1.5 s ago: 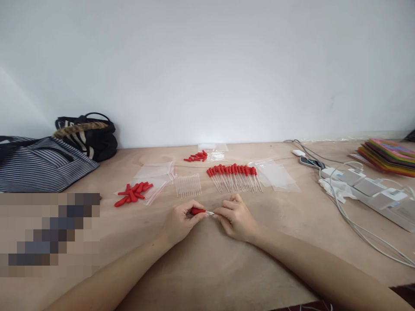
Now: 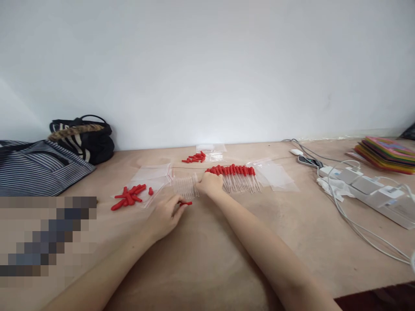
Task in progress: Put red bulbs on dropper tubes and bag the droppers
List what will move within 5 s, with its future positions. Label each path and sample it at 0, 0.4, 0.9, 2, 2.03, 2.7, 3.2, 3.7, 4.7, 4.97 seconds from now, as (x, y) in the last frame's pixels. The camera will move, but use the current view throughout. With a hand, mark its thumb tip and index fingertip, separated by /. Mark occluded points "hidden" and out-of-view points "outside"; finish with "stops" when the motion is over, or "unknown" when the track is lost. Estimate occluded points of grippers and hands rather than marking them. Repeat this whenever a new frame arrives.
red rubber bulb: (186, 204) (197, 213) (200, 211) (199, 213) (199, 213) (200, 218) (197, 210) (205, 175) (198, 177) (198, 177)
clear dropper tube: (198, 185) (219, 207) (219, 206) (214, 213) (214, 213) (214, 216) (213, 211) (209, 182) (207, 186) (206, 187)
red rubber bulb: hidden hidden hidden hidden hidden hidden (146, 193) (145, 194) (192, 211) (200, 217)
clear dropper tube: hidden hidden hidden hidden hidden hidden (197, 186) (197, 186) (201, 184) (222, 204)
left hand: (186, 204)/(186, 205) (200, 215)/(203, 214) (204, 212)/(205, 213) (207, 216)/(207, 213) (207, 217)/(207, 213) (208, 220)/(208, 218) (200, 213)/(199, 199) (151, 198)/(147, 196) (191, 212)/(190, 215) (201, 220)/(202, 217)
right hand: (200, 183)/(203, 184) (228, 207)/(229, 212) (225, 206)/(226, 210) (230, 214)/(216, 214) (231, 214)/(216, 214) (225, 215)/(212, 216) (222, 212)/(222, 215) (208, 183)/(211, 188) (204, 183)/(206, 187) (229, 207)/(230, 211)

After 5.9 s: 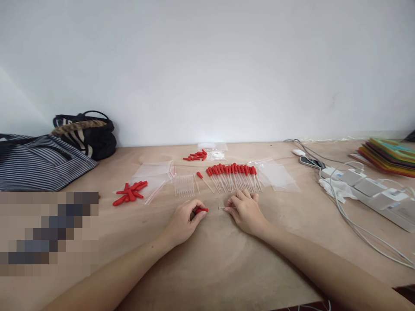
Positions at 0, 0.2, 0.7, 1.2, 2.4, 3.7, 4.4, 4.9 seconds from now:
red rubber bulb: (201, 210) (202, 208) (202, 208) (201, 211) (197, 212) (202, 173) stops
clear dropper tube: (225, 208) (221, 206) (216, 209) (215, 213) (213, 213) hidden (209, 184) (209, 184)
red rubber bulb: hidden hidden hidden hidden hidden (155, 194) (201, 211) (192, 209)
clear dropper tube: hidden hidden hidden hidden (196, 184) (194, 185) (218, 193) (225, 204)
left hand: (204, 212)/(204, 212) (205, 210)/(205, 211) (206, 210)/(207, 209) (207, 216)/(208, 212) (202, 215)/(202, 205) (162, 194)/(164, 199) (192, 217)/(201, 222) (198, 221)/(202, 207)
right hand: (227, 206)/(230, 208) (225, 205)/(226, 209) (221, 213)/(219, 216) (223, 215)/(220, 222) (222, 213)/(220, 216) (196, 182)/(199, 184) (220, 193)/(222, 196) (232, 207)/(236, 205)

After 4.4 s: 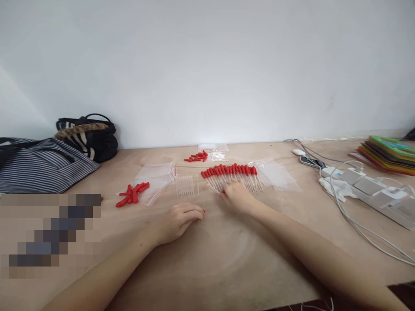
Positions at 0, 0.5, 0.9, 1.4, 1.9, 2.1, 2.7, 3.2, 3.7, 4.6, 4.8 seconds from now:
red rubber bulb: (203, 212) (194, 210) (191, 213) (203, 209) (201, 212) (203, 215) (202, 219) (199, 213) (223, 181) hidden hidden
clear dropper tube: (220, 194) (227, 204) (227, 203) (218, 208) (215, 212) (216, 215) (216, 217) (214, 212) hidden hidden hidden
red rubber bulb: hidden hidden hidden hidden hidden hidden hidden hidden hidden (146, 185) (156, 183)
left hand: (195, 218)/(204, 223) (201, 222)/(204, 208) (190, 214)/(196, 215) (207, 211)/(208, 211) (206, 215)/(207, 212) (207, 218)/(208, 216) (209, 221)/(209, 219) (207, 216)/(206, 215) (157, 190)/(157, 188) (146, 186)/(143, 190) (158, 185)/(156, 187)
right hand: (221, 194)/(224, 196) (234, 207)/(238, 206) (234, 202)/(236, 205) (228, 211)/(221, 211) (224, 218)/(215, 217) (229, 218)/(215, 215) (226, 217)/(212, 216) (223, 214)/(217, 214) (222, 183)/(222, 188) (198, 183)/(201, 186) (201, 183)/(204, 186)

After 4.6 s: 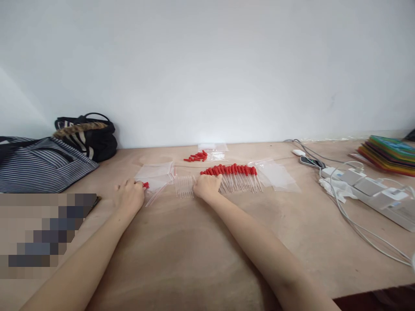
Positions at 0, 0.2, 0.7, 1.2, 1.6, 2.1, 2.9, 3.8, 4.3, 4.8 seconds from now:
red rubber bulb: (145, 185) (155, 183) (200, 211) (201, 210) (202, 210) (201, 213) (202, 218) (202, 212) (201, 183) (199, 174)
clear dropper tube: (196, 186) (197, 185) (224, 206) (217, 210) (215, 211) (214, 214) (216, 218) (215, 211) (211, 191) (210, 188)
left hand: (145, 186)/(142, 189) (157, 184)/(155, 186) (202, 213)/(205, 213) (205, 213)/(206, 214) (206, 213)/(206, 213) (206, 215)/(207, 211) (208, 221)/(211, 211) (207, 213)/(208, 213) (181, 193)/(180, 186) (149, 188)/(144, 189)
right hand: (198, 183)/(200, 186) (200, 183)/(204, 186) (231, 210)/(236, 208) (224, 209)/(226, 212) (221, 212)/(220, 215) (220, 218)/(218, 221) (219, 219)/(216, 223) (219, 210)/(217, 213) (216, 195)/(217, 201) (203, 182)/(205, 183)

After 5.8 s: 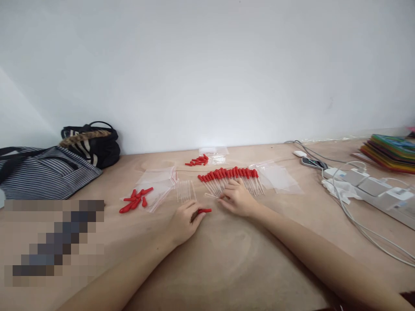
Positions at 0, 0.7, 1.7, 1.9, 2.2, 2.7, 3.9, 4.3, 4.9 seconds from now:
red rubber bulb: (204, 211) (206, 205) (206, 209) (207, 208) (205, 209) (206, 212) (216, 181) (207, 177) hidden
clear dropper tube: (213, 197) (220, 207) (219, 207) (219, 207) (218, 208) (218, 212) (225, 189) hidden hidden
left hand: (204, 212)/(208, 211) (209, 207)/(211, 207) (210, 209)/(212, 211) (211, 210)/(212, 213) (212, 210)/(212, 214) (214, 214)/(213, 218) (191, 202)/(191, 196) (164, 199)/(158, 193) (151, 195)/(140, 201)
right hand: (219, 199)/(221, 201) (225, 207)/(224, 208) (226, 209)/(220, 210) (226, 209)/(221, 210) (226, 210)/(221, 210) (226, 213)/(219, 213) (229, 192)/(228, 196) (212, 183)/(213, 186) (196, 190)/(200, 192)

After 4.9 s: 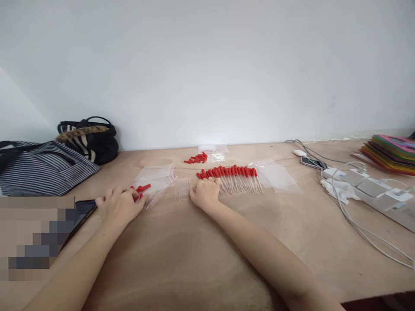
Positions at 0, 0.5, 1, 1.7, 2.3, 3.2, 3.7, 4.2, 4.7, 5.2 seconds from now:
red rubber bulb: (139, 195) (179, 200) (188, 209) (187, 208) (204, 200) (203, 199) (203, 204) (203, 204) (203, 206) (198, 206)
clear dropper tube: (191, 189) hidden hidden hidden (219, 196) (216, 199) (215, 203) stops
left hand: (148, 193)/(138, 199) (177, 201)/(176, 203) (188, 210)/(192, 209) (189, 209)/(192, 209) (206, 202)/(211, 199) (205, 201)/(208, 200) (208, 204)/(209, 205) (210, 204)/(210, 205) (210, 207)/(210, 208) (207, 207)/(207, 207)
right hand: (194, 188)/(199, 190) (202, 191)/(203, 192) (202, 183)/(203, 183) (202, 182)/(204, 182) (227, 198)/(219, 197) (224, 201)/(216, 199) (221, 204)/(216, 205) (223, 205)/(215, 205) (219, 206)/(214, 207) (221, 204)/(219, 204)

